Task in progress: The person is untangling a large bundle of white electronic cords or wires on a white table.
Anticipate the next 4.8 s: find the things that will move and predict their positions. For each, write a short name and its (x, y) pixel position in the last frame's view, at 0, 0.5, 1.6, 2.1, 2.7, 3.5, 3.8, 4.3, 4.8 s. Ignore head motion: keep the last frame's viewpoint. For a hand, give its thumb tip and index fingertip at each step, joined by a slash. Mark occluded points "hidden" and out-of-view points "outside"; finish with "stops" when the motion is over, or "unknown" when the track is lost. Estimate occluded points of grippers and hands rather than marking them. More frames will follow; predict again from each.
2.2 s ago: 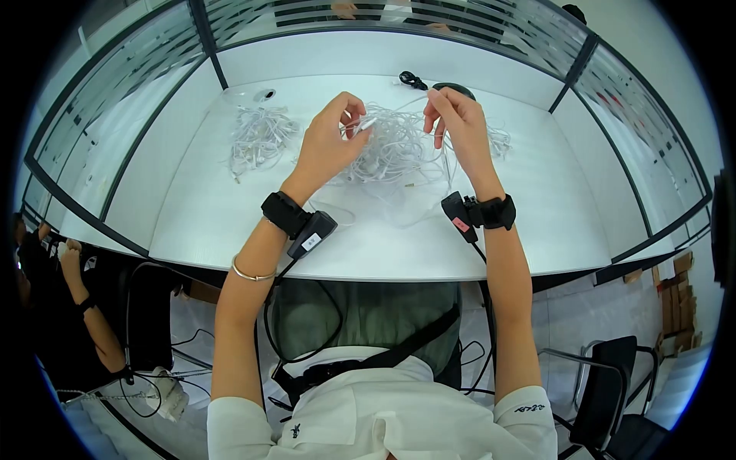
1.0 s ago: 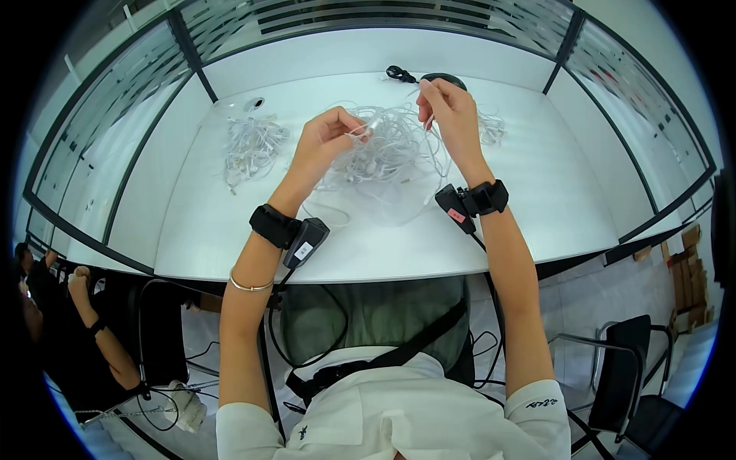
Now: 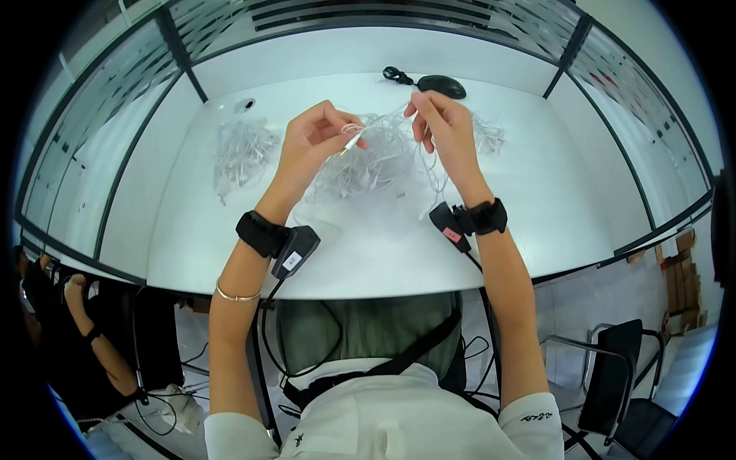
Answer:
large tangle of white earphone cords: (368, 156) (369, 144) (375, 157) (361, 159) (358, 160) (353, 155) (353, 153) (352, 157) (355, 166)
left hand: (352, 133)/(343, 133) (334, 93)/(330, 90) (331, 140)/(341, 126) (347, 150)/(342, 148) (336, 133)/(336, 124) (259, 117)/(268, 120) (243, 117)/(247, 112) (289, 122)/(294, 114) (345, 119)/(339, 113)
right hand: (416, 96)/(409, 120) (445, 94)/(445, 123) (439, 97)/(436, 122) (374, 136)/(362, 98) (378, 114)/(380, 119) (457, 88)/(441, 80) (498, 87)/(482, 75) (454, 95)/(442, 85) (438, 59)/(436, 60)

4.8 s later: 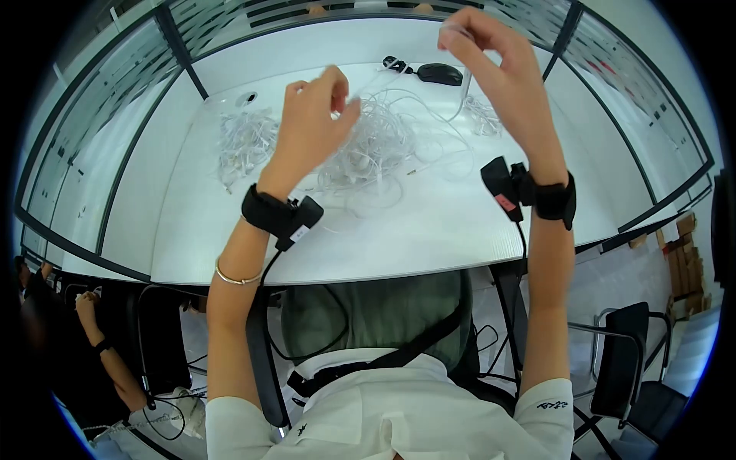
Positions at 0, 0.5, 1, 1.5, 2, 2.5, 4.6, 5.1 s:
large tangle of white earphone cords: (368, 144) (298, 83) (366, 122) (366, 118) (372, 130) (339, 118) hidden (326, 118)
left hand: (354, 102)/(347, 97) outside/(282, 5) (327, 128)/(327, 117) (363, 139)/(346, 64) (353, 147)/(346, 110) (330, 122)/(316, 98) unknown
right hand: (448, 37)/(445, 39) (440, 44)/(450, 48) outside outside (418, 100)/(402, 95) (358, 184)/(370, 170) unknown

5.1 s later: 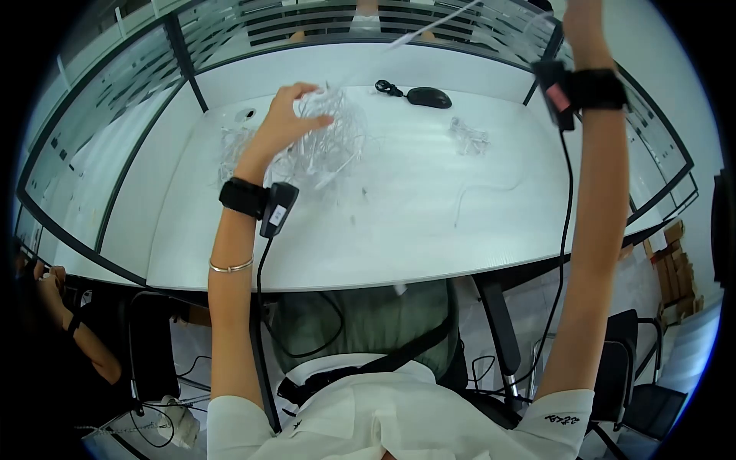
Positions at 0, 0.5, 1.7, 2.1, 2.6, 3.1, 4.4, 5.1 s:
large tangle of white earphone cords: (324, 136) (329, 147) (347, 158) (349, 153) (349, 159) (350, 162) (348, 168) (345, 173)
left hand: (328, 117)/(313, 87) (328, 129)/(335, 97) (339, 136)/(340, 124) (335, 136)/(345, 105) (349, 136)/(341, 118) (339, 144)/(335, 138) (336, 131)/(329, 135) (332, 123)/(334, 141)
right hand: outside (438, 84)/(449, 92) (368, 130)/(371, 128) (368, 117)/(369, 115) (361, 118)/(363, 119) (359, 123)/(362, 123) (354, 143)/(353, 132) (349, 149)/(355, 135)

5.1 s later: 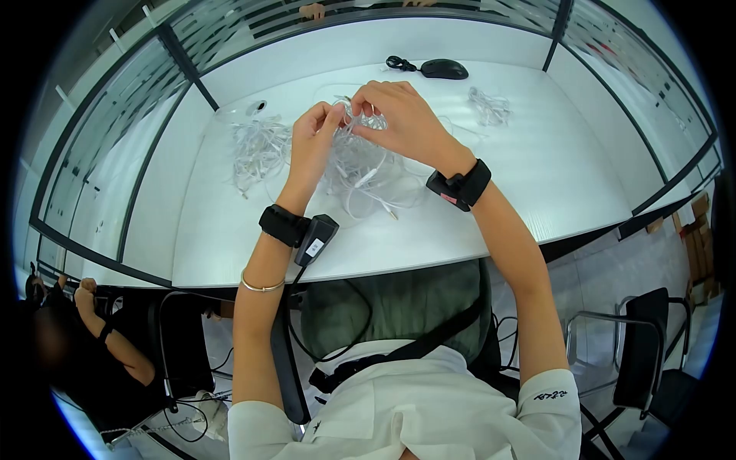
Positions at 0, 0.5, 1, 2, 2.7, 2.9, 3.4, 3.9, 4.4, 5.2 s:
large tangle of white earphone cords: (359, 155) (365, 154) (367, 133) (339, 115) (401, 120) (371, 104) (363, 131) (387, 105) (381, 104) (397, 119)
left hand: (339, 105)/(344, 123) (338, 103)/(347, 120) (356, 119)/(351, 115) (248, 76)/(270, 68) (382, 147)/(376, 103) (346, 120)/(343, 82) (355, 132)/(349, 91) (340, 117)/(321, 83) (347, 113)/(338, 100) (293, 91)/(302, 88)
right hand: (360, 129)/(364, 114) (360, 119)/(364, 115) (375, 92)/(377, 91) (397, 73)/(401, 79) (472, 37)/(460, 47) (499, 37)/(484, 45) (378, 121)/(379, 97) (411, 69)/(408, 72) (450, 52)/(438, 49) (451, 63)/(449, 58)

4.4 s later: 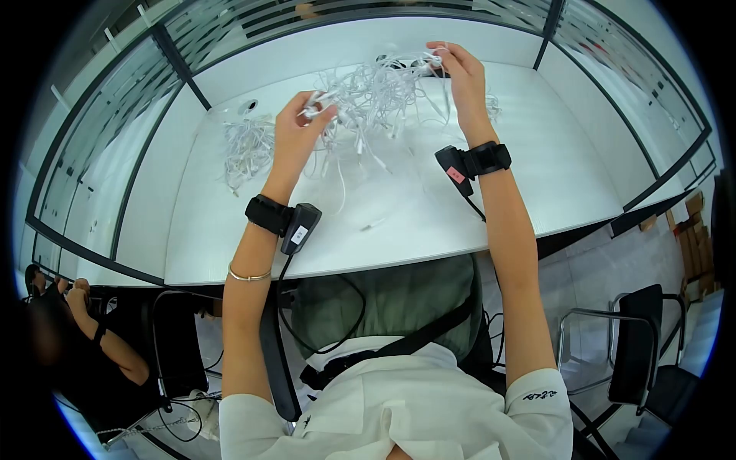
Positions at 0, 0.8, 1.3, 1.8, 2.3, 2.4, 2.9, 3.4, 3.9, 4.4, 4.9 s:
large tangle of white earphone cords: (370, 101) (385, 116) (376, 133) (393, 129) (392, 98) (391, 115) (388, 124) (387, 126) (418, 122) (444, 115) (445, 114)
left hand: (336, 110)/(328, 98) (283, 88)/(293, 86) (270, 49)/(265, 48) (170, 108)/(182, 111) (165, 118)/(175, 119) (172, 109)/(182, 111) (197, 51)/(210, 51) (162, 33)/(165, 27) (214, 83)/(221, 70) (173, 107)/(172, 104) (294, 138)/(292, 127)
right hand: (438, 49)/(426, 47) (440, 60)/(438, 55) (363, 104)/(368, 97) (403, 69)/(404, 76) (493, 36)/(476, 33) (471, 42)/(456, 43) (365, 51)/(391, 8) (345, 69)/(353, 83) (461, 28)/(445, 37) (520, 53)/(510, 50) (520, 59)/(510, 56)

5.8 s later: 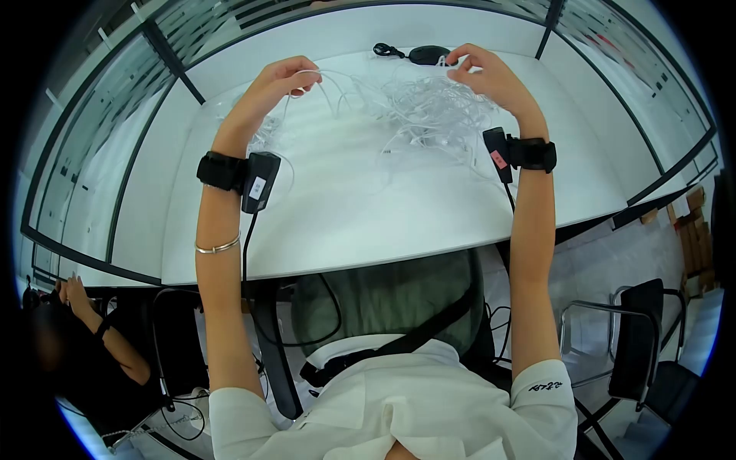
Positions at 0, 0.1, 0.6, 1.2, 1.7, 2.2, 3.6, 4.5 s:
large tangle of white earphone cords: (435, 113) (425, 110) (400, 125) (421, 117) (397, 118) (389, 116) (363, 77) (355, 120)
left hand: (317, 73)/(314, 85) (311, 73)/(308, 83) (262, 50)/(262, 57) (216, 67)/(210, 86) (224, 62)/(227, 84) (263, 111)/(271, 116) outside (329, 30)/(327, 24)
right hand: (450, 73)/(450, 64) (434, 71)/(432, 52) (358, 98)/(362, 85) (403, 77)/(404, 61) (368, 69)/(372, 63) (344, 83)/(349, 81) (416, 34)/(415, 30) (350, 63)/(355, 62)

